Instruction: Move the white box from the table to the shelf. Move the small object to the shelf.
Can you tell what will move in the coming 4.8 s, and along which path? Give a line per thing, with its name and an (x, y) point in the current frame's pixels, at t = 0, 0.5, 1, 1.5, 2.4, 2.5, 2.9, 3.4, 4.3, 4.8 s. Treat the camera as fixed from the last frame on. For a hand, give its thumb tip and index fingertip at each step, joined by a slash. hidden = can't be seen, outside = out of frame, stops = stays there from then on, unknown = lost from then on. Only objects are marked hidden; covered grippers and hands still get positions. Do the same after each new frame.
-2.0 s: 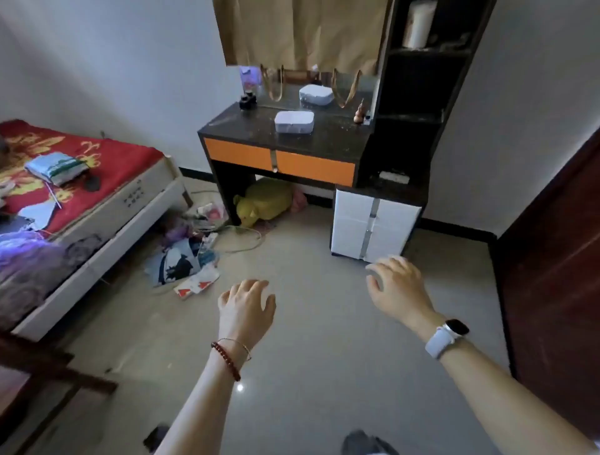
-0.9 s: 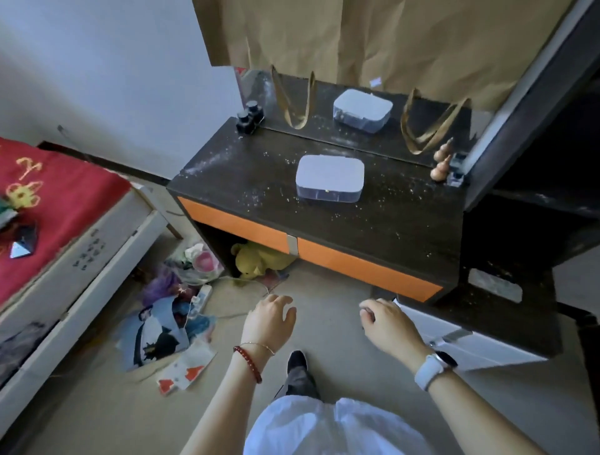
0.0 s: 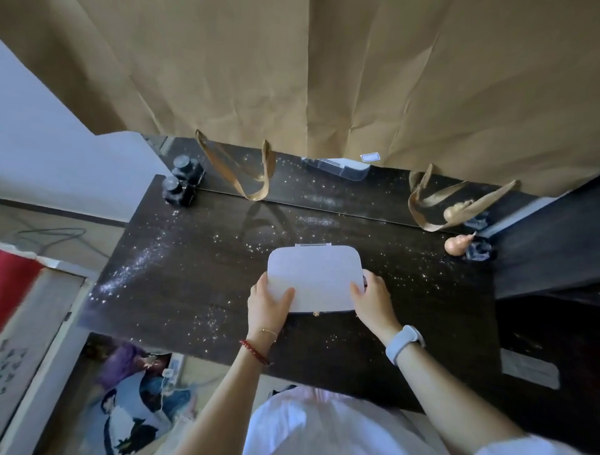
white lidded box: (315, 278) (340, 291) (509, 373) outside outside outside stops
small orange gourd: (457, 245) (457, 245) (457, 245) (457, 245) (457, 245) (457, 245) (457, 245) (457, 245) (521, 302) outside
small clear bottle with dark cap: (479, 250) (479, 250) (479, 250) (479, 250) (479, 250) (479, 250) (479, 250) (506, 275) (573, 339) outside
left hand: (293, 289)/(270, 275) (314, 300)/(295, 272) (458, 357)/(444, 308) outside outside/(597, 250) outside (479, 338)/(466, 317) (428, 272)/(424, 251) (531, 312)/(524, 300) outside
right hand: (353, 281)/(358, 270) (376, 310)/(387, 294) (552, 421)/(570, 404) outside outside outside (532, 362)/(508, 339) (464, 261)/(477, 237) (552, 338)/(571, 318) outside

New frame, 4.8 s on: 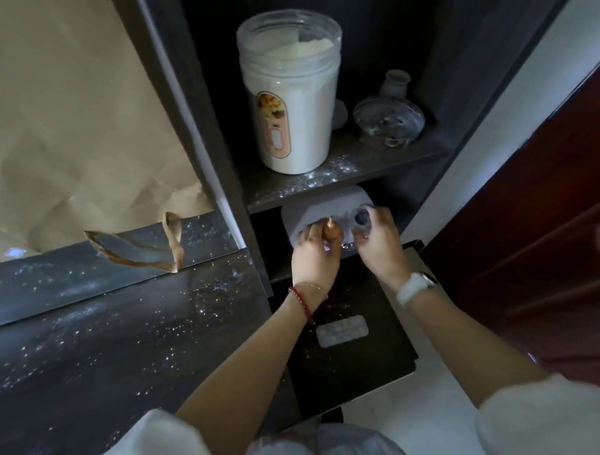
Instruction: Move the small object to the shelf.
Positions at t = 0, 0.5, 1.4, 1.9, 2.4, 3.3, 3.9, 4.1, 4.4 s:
small orange gourd: (331, 230) (326, 198) (329, 202) stops
small clear bottle with dark cap: (360, 219) (353, 195) stops
flat clear plastic case: (342, 331) (342, 331) (338, 331) (349, 330) (302, 275) (279, 257) stops
left hand: (334, 233)/(327, 220) (333, 203)/(323, 200) (316, 303)/(300, 271) (311, 312)/(294, 269) (257, 279)/(244, 254) (260, 252)/(233, 217) (175, 386)/(162, 361) outside/(66, 445) outside
right hand: (353, 228)/(360, 207) (347, 201)/(361, 195) (357, 340)/(345, 310) (358, 351)/(365, 328) (303, 300)/(317, 275) (286, 310)/(285, 279) (257, 365)/(252, 347) (171, 427)/(169, 414) outside

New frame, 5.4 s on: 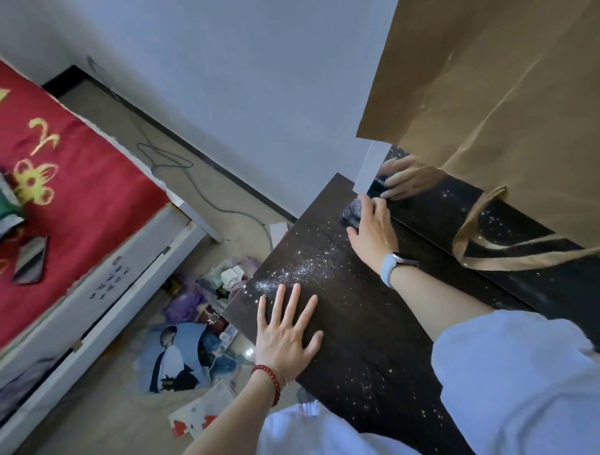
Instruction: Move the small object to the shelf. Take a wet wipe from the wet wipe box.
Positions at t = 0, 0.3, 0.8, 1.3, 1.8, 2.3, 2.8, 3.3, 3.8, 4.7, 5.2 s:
black ink bottle: (354, 213) (360, 244) outside outside outside outside outside outside hidden hidden hidden
left hand: (319, 324)/(310, 296) (320, 329)/(312, 297) outside/(397, 413) outside outside outside outside outside unknown
right hand: (350, 228)/(361, 196) (351, 256)/(366, 226) outside outside outside outside outside outside unknown

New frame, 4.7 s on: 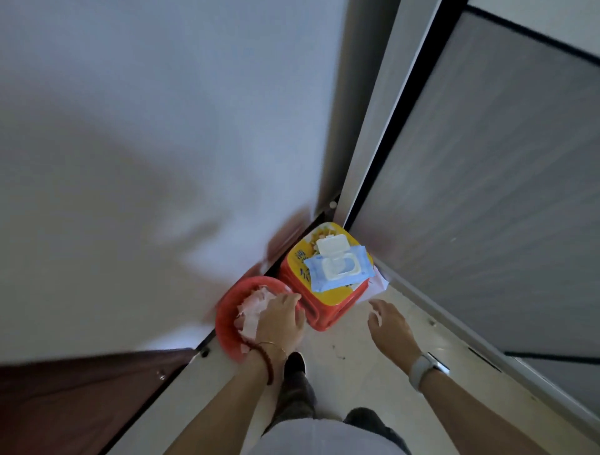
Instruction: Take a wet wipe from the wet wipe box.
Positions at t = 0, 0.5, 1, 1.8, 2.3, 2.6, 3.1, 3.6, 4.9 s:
left hand: (301, 306)/(298, 298) (343, 266)/(333, 263) (322, 264)/(320, 269) (321, 266)/(320, 269) (320, 266)/(319, 269) (320, 266)/(319, 269) (321, 267)/(319, 269) (320, 266)/(319, 269) (336, 269)/(334, 270)
right hand: (373, 319)/(371, 305) (365, 269)/(360, 261) (346, 268)/(344, 266) (348, 273)/(346, 268) (347, 262)/(350, 264) (339, 269)/(339, 264) (339, 270)/(343, 268) (345, 259)/(349, 265) (355, 264)/(349, 258)

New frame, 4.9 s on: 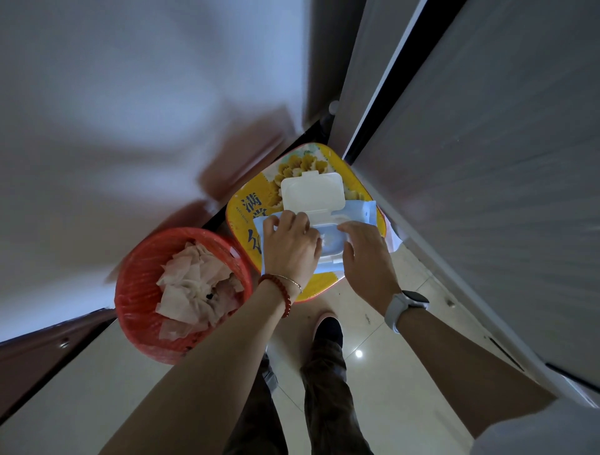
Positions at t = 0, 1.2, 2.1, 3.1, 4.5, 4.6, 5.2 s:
white wet wipe: hidden hidden hidden hidden (330, 235) (334, 238) (377, 236)
left hand: (310, 245)/(305, 248) (298, 229)/(297, 231) (304, 245)/(302, 250) (309, 244)/(305, 246) (311, 243)/(306, 234) (314, 247)/(307, 235) (329, 251)/(313, 203)
right hand: (349, 242)/(339, 228) (326, 243)/(322, 245) (332, 229)/(329, 228) (335, 240)/(324, 225) (331, 231)/(329, 231) (340, 230)/(336, 231) (391, 206)/(382, 204)

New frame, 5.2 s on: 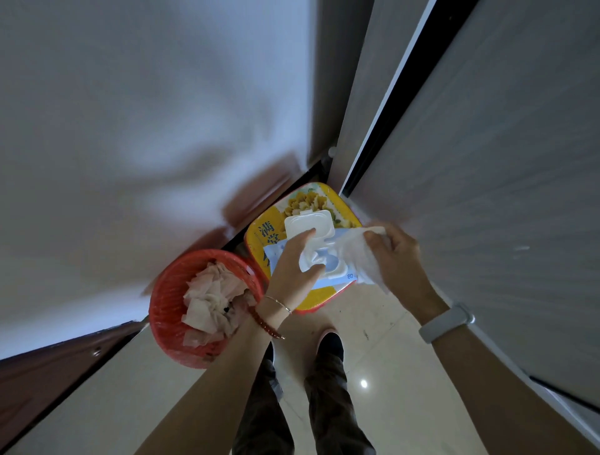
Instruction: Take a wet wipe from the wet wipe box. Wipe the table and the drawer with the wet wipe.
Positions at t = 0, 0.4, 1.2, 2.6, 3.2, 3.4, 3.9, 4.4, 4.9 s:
white wet wipe: (358, 251) (294, 320) hidden hidden outside outside outside outside outside
left hand: (326, 263)/(315, 229) (269, 332)/(265, 315) unknown
right hand: (367, 231)/(361, 230) (326, 245)/(316, 222) unknown

